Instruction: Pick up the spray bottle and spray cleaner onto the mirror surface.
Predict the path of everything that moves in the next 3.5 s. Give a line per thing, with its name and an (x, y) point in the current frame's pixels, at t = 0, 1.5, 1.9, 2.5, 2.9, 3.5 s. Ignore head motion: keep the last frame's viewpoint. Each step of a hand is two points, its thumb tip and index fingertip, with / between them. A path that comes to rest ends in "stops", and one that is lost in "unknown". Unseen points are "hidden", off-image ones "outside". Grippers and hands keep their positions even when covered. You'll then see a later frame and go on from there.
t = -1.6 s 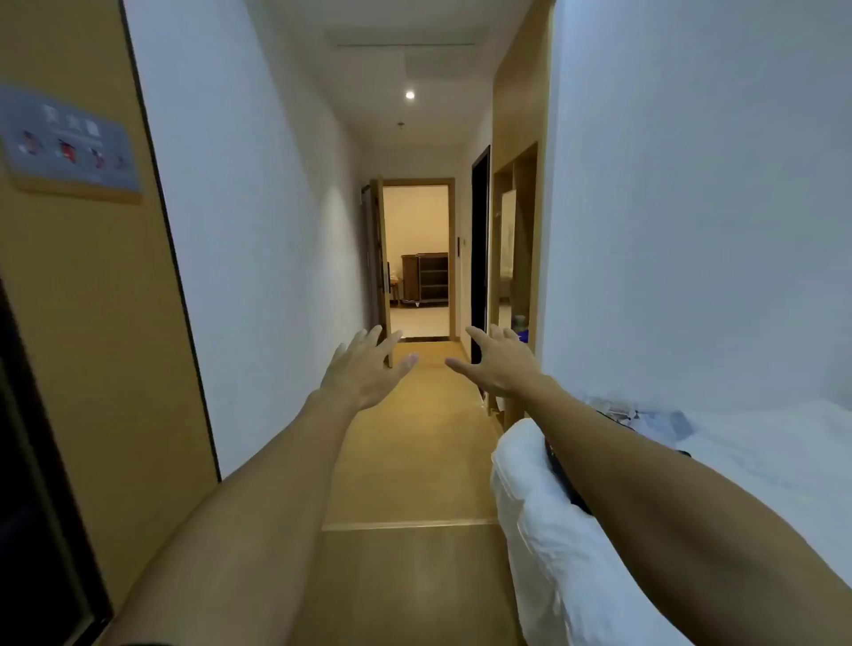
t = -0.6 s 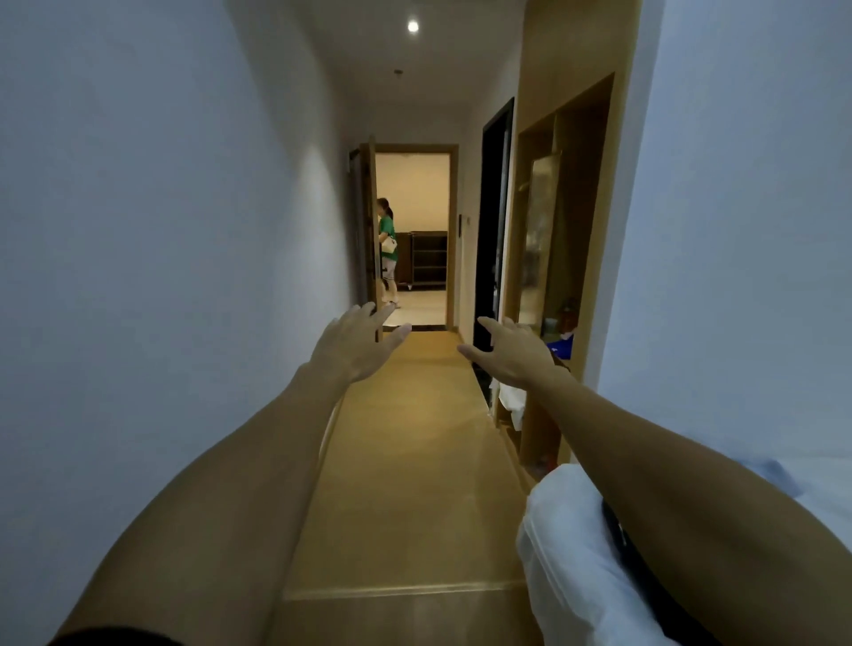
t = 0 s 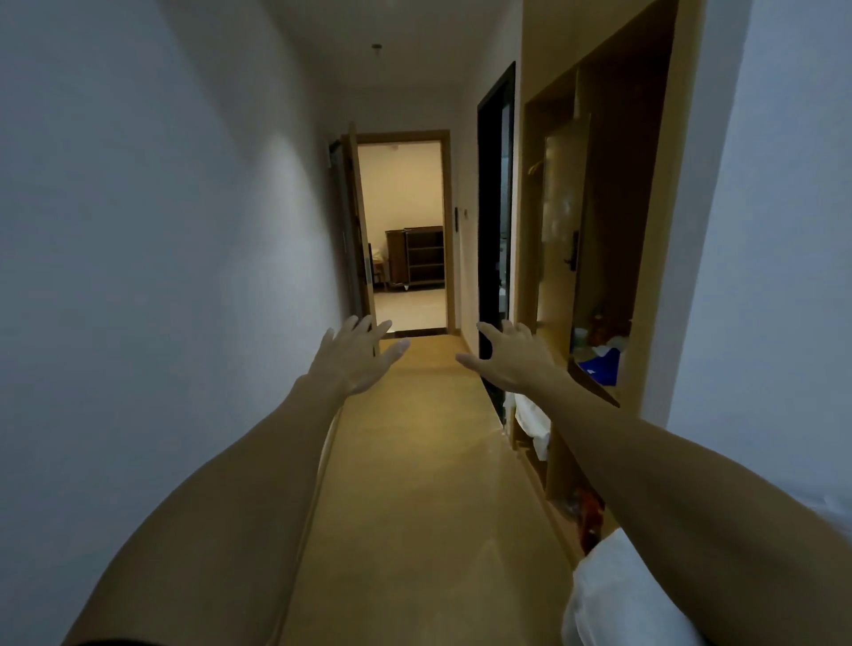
left hand: (402, 340)/(387, 318) (405, 258)/(399, 249) (416, 250)/(413, 243) (494, 243)/(499, 235) (547, 240)/(558, 231) (587, 244)/(599, 234)
right hand: (458, 354)/(480, 319) (436, 264)/(449, 252) (445, 258)/(457, 246) (520, 252)/(541, 240) (572, 253)/(601, 239) (598, 246)/(639, 236)

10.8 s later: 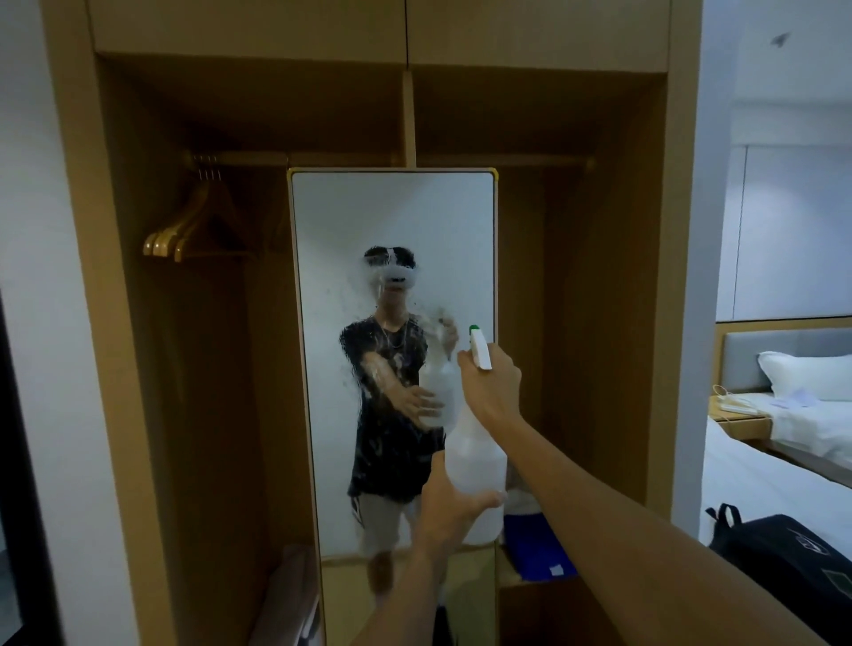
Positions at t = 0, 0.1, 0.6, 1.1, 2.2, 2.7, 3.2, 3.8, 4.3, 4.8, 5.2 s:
white spray bottle with green collar: (475, 446) (478, 462) (479, 504) (474, 506) (387, 517) (366, 520) (366, 525) (374, 552) (405, 599) (415, 610) (451, 632)
left hand: (506, 498)/(465, 450) (506, 517)/(470, 468) (516, 557)/(474, 506) (510, 563)/(463, 510) (427, 571)/(380, 519) (405, 570)/(362, 524) (403, 578)/(362, 527) (411, 603)/(371, 551) outside/(401, 600) outside/(411, 606) outside/(443, 627)
right hand: (464, 350)/(468, 358) (463, 366)/(467, 375) (466, 406)/(469, 418) (462, 406)/(464, 421) (370, 417)/(371, 432) (337, 418)/(347, 423) (344, 423)/(354, 429) (353, 453)/(358, 457) (383, 498)/(391, 504) (397, 499)/(405, 511) (438, 519)/(440, 533)

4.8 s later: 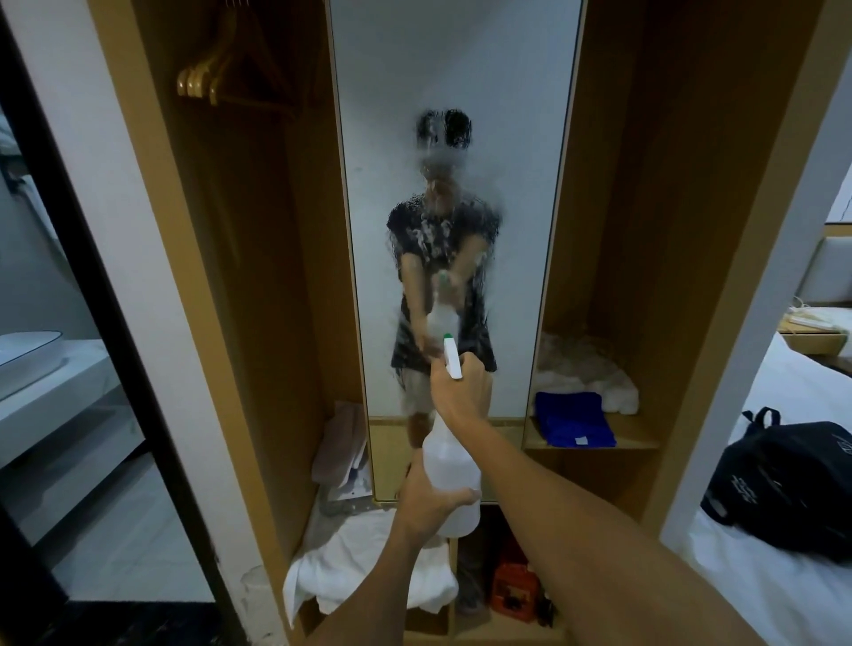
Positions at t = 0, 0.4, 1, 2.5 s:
white spray bottle with green collar: (450, 448) (481, 467) (503, 500) (629, 473)
left hand: (486, 496)/(446, 446) (509, 517)/(473, 465) (539, 555)/(489, 500) (658, 523)/(602, 470)
right hand: (438, 357)/(446, 368) (476, 378)/(477, 390) (499, 406)/(505, 411) (631, 398)/(631, 410)

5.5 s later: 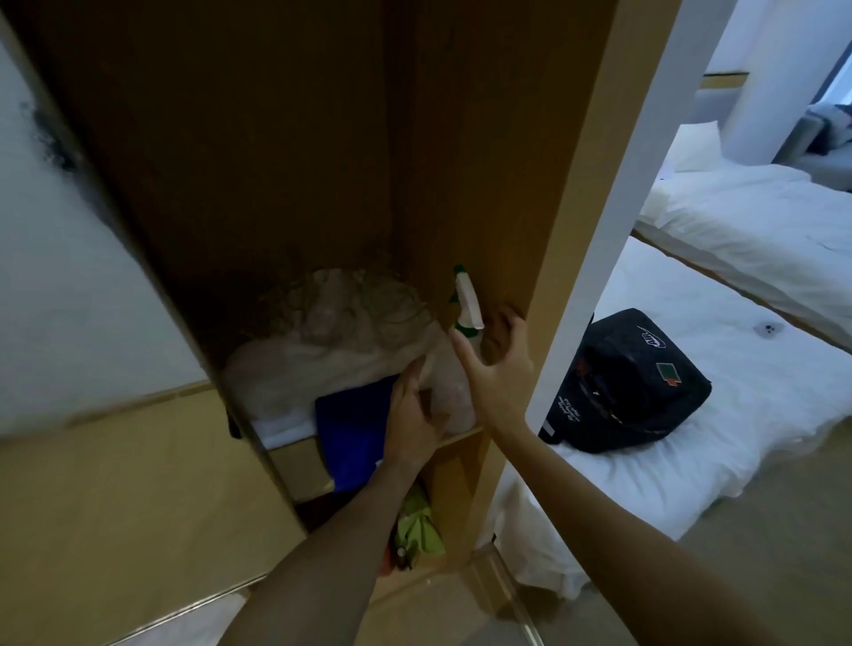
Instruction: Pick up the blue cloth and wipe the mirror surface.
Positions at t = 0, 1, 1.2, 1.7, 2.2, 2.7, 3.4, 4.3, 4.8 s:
blue cloth: (357, 429) (368, 435) (373, 440) (376, 435) (375, 397) (390, 474) outside hidden hidden
left hand: (447, 393)/(420, 358) (344, 414)/(329, 399) (340, 421)/(348, 410) (341, 404)/(345, 391) (350, 374)/(352, 354) (348, 404)/(354, 384) outside unknown
right hand: (452, 331)/(497, 307) (383, 408)/(363, 371) (394, 408)/(380, 385) (396, 392)/(385, 383) (404, 381)/(399, 361) (450, 398)/(440, 381) outside unknown

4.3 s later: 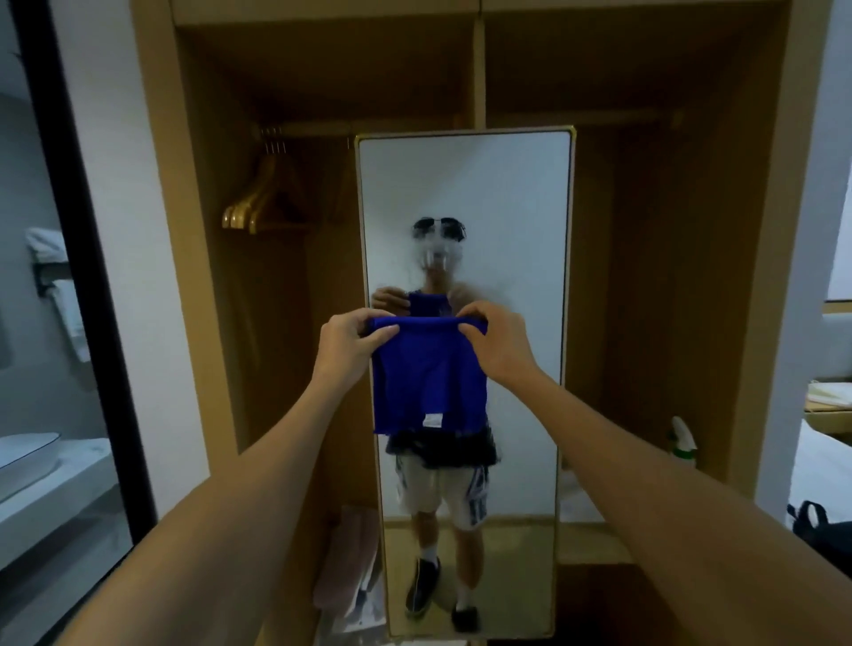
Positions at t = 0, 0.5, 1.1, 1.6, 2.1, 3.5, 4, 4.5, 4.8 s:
blue cloth: (429, 376) (423, 252) (408, 180) (406, 186) (410, 183) (553, 180) (471, 179) (400, 178) (456, 174)
left hand: (392, 326)/(393, 316) (388, 205)/(386, 197) (371, 134)/(370, 129) stops
right hand: (465, 322)/(460, 316) (459, 199)/(449, 196) (434, 123)/(424, 120) (411, 145)/(413, 150) (385, 177)/(384, 146) (534, 170)/(545, 135) (444, 171)/(453, 135) (370, 175)/(373, 140) (430, 172)/(434, 135)

